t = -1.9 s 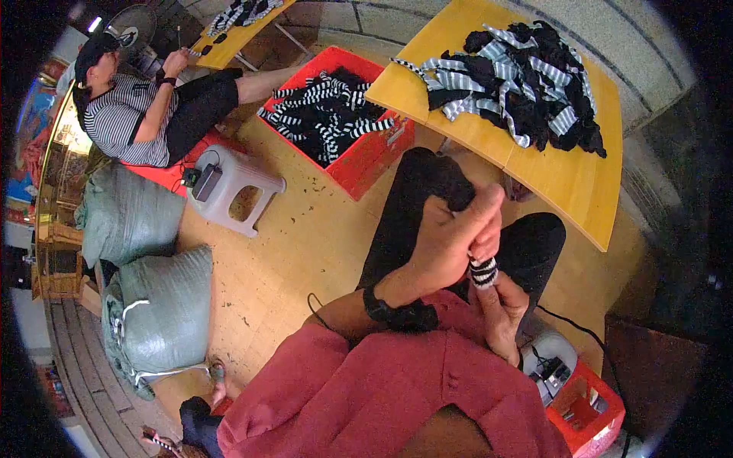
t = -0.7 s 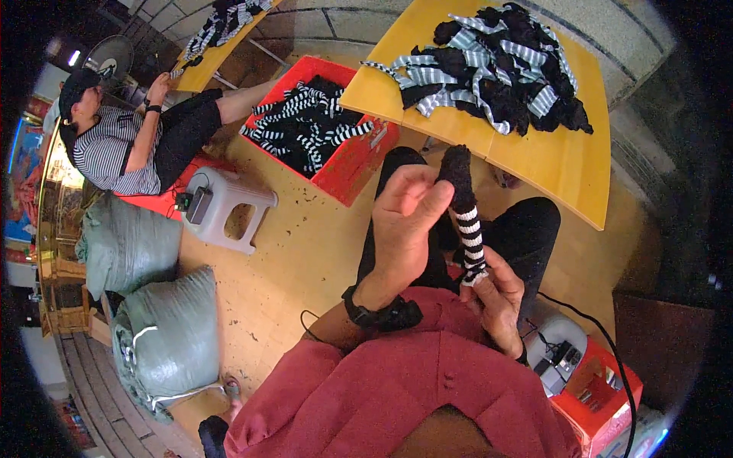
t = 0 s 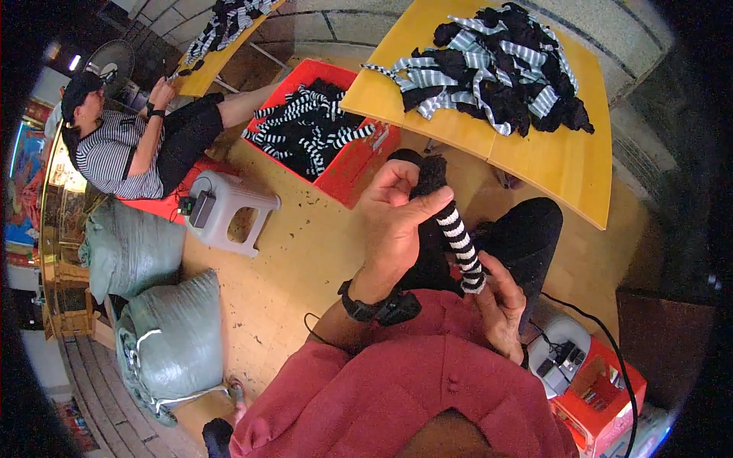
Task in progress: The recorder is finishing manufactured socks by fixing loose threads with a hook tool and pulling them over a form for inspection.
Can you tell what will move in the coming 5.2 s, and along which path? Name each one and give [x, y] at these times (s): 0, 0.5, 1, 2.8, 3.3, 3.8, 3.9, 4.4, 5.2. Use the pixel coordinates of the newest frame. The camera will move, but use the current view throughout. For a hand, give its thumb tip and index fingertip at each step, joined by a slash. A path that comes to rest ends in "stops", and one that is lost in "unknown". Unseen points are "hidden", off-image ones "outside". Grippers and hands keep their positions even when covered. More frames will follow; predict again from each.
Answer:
black-and-white striped sock with black foot: [449, 220] [456, 227] [465, 234] [474, 207] [462, 218] [468, 217] [465, 215] [470, 218] [497, 222]
left hand: [447, 193]/[421, 180] [444, 179]/[450, 166] [449, 194]/[474, 192] [451, 157]/[440, 140] [446, 165]/[473, 166] [450, 170]/[485, 178] [434, 152]/[474, 153] [467, 185]/[455, 129] [463, 183]/[471, 183]
right hand: [479, 287]/[481, 257] [478, 281]/[479, 257] [478, 288]/[486, 249] [480, 287]/[488, 250] [477, 287]/[479, 257] [473, 293]/[478, 254] [475, 294]/[486, 256] [476, 299]/[474, 268] [496, 297]/[504, 261]

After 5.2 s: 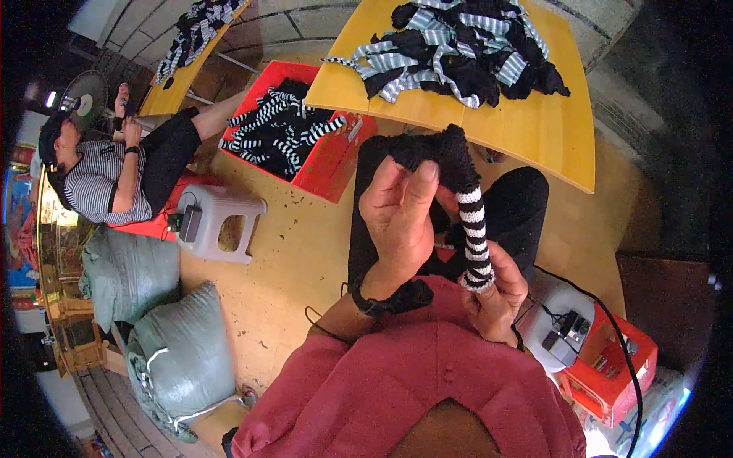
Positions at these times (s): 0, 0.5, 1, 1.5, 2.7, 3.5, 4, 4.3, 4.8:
black-and-white striped sock with black foot: [467, 197] [457, 191] [450, 194] [422, 191] [447, 189] [443, 194] [446, 196] [370, 140] [421, 175]
thin dark metal hook rod: hidden hidden hidden hidden hidden hidden hidden [449, 239] [564, 135]
left hand: [420, 160]/[430, 159] [417, 152]/[437, 126] [425, 166]/[428, 160] [396, 141]/[427, 150] [416, 163]/[426, 164] [413, 144]/[437, 139] [423, 158]/[455, 163] [330, 106]/[353, 106] [427, 154]/[428, 144]
right hand: [479, 276]/[484, 237] [466, 278]/[467, 230] [465, 277]/[461, 223] [450, 272]/[456, 231] [467, 272]/[454, 224] [459, 271]/[460, 222] [467, 258]/[460, 215] [464, 256]/[464, 236] [573, 162]/[577, 158]

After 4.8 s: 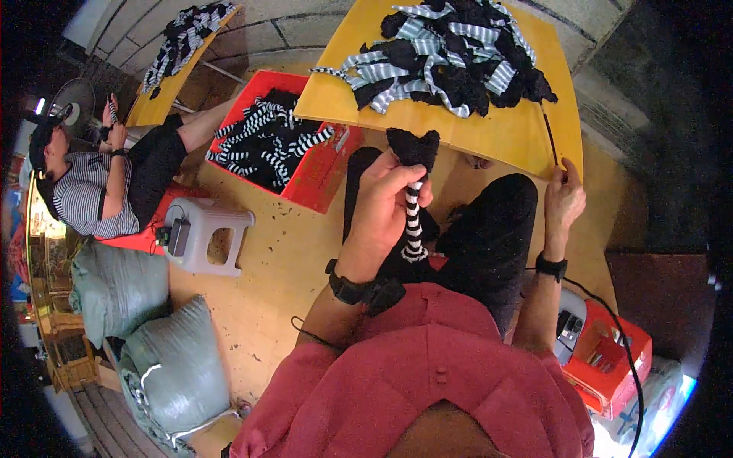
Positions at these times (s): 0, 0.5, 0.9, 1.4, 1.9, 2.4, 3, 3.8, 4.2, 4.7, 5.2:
black-and-white striped sock with black foot: [413, 189] [412, 192] [365, 167] [373, 163] [388, 165] [448, 195] [427, 217] [445, 214] [426, 207] [451, 221] [442, 226]
thin dark metal hook rod: [551, 141] [568, 142] [473, 229] [441, 246] [455, 240] hidden hidden hidden hidden hidden hidden
left hand: [419, 167]/[420, 158] [413, 154]/[418, 155] [329, 119]/[347, 121] [349, 122]/[369, 124] [382, 136]/[407, 139] [469, 206]/[468, 197] [416, 183]/[435, 178] [432, 196]/[433, 191] [387, 163]/[404, 158] [464, 232]/[470, 247] [406, 178]/[427, 160]
right hand: [561, 167]/[564, 163] [564, 165]/[567, 157] [492, 281]/[489, 266] [468, 281]/[465, 264] [473, 278]/[473, 257] [469, 267]/[479, 224] [457, 284]/[461, 259] [467, 290]/[455, 255] [470, 281]/[479, 245] [468, 282]/[476, 247] [470, 288]/[468, 262]

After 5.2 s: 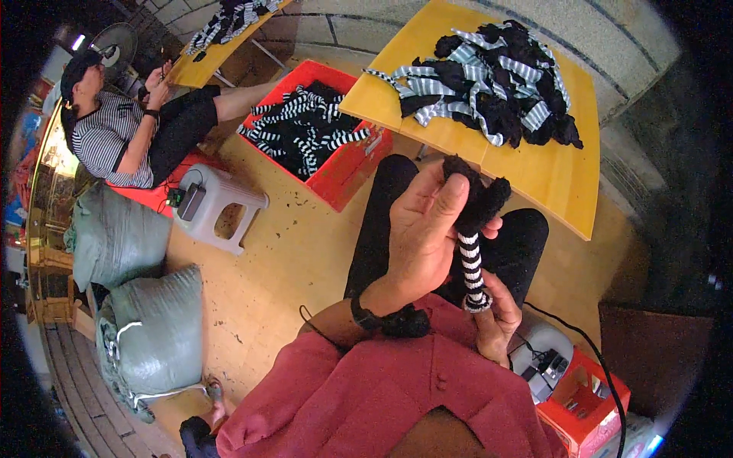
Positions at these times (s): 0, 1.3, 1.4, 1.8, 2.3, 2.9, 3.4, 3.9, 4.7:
black-and-white striped sock with black foot: [468, 235] [483, 235] [480, 229] [456, 231] [475, 245] [451, 229] [467, 242] [452, 236] [442, 225]
left hand: [456, 180]/[472, 170] [469, 213]/[480, 208] [474, 201]/[483, 195] [432, 161]/[455, 148] [461, 201]/[475, 173] [409, 165]/[440, 146] [445, 200]/[472, 184] [427, 179]/[449, 165] [399, 173]/[431, 160]

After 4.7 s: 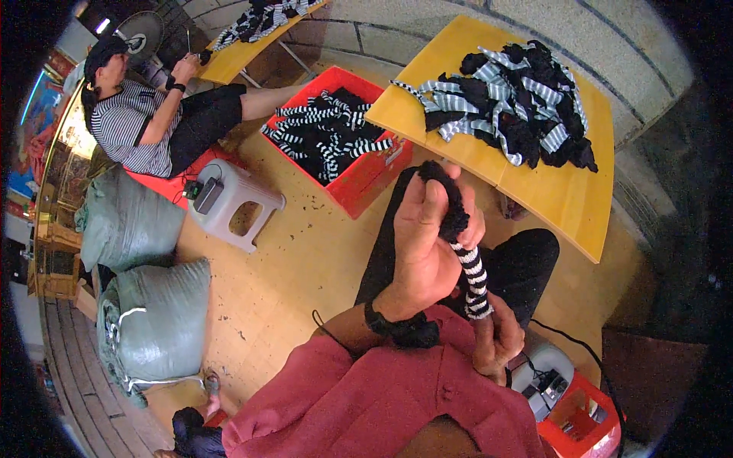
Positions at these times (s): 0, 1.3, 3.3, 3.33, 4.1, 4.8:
black-and-white striped sock with black foot: [460, 238] [480, 260] [459, 200] [462, 202] [462, 209] [454, 232]
thin dark metal hook rod: hidden hidden [586, 198] [586, 196] [587, 213] [587, 213]
left hand: [427, 185]/[456, 175] [473, 225]/[483, 250] [433, 158]/[453, 156] [438, 160]/[456, 159] [445, 149]/[462, 150] [433, 175]/[448, 180]
right hand: [484, 313]/[490, 296] [490, 313]/[482, 289] [583, 223]/[588, 215] [584, 223]/[589, 215] [461, 268]/[461, 267] [463, 218]/[459, 227]

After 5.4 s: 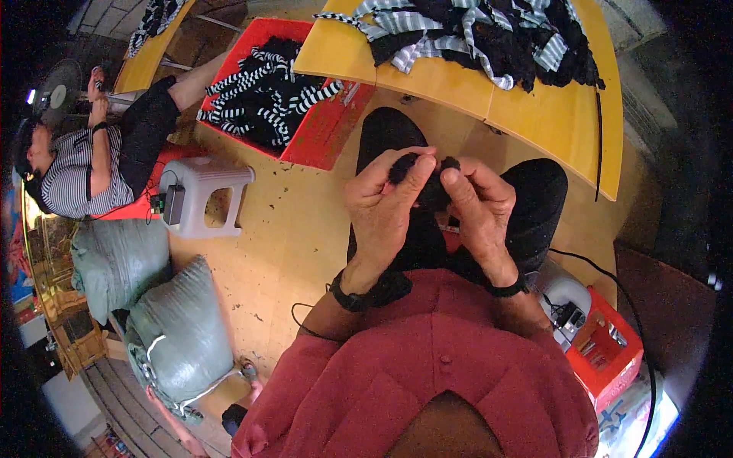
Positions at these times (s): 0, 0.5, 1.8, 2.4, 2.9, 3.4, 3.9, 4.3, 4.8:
inside-out gray striped sock: hidden hidden [465, 106] [466, 209] [488, 233] [502, 210] [486, 235] stops
left hand: [421, 159]/[426, 150] [452, 198]/[448, 186] [318, 123]/[329, 114] [459, 194]/[457, 168] [497, 226]/[488, 205] [488, 219]/[486, 215] [482, 238]/[484, 235] [477, 246]/[479, 245] [480, 249]/[480, 245]
right hand: [448, 177]/[443, 164] [468, 163]/[468, 158] [488, 135]/[487, 115] [471, 237]/[469, 212] [510, 222]/[507, 217] [500, 233]/[510, 228] [490, 252]/[493, 242] [486, 249]/[485, 243] [481, 250]/[478, 245]

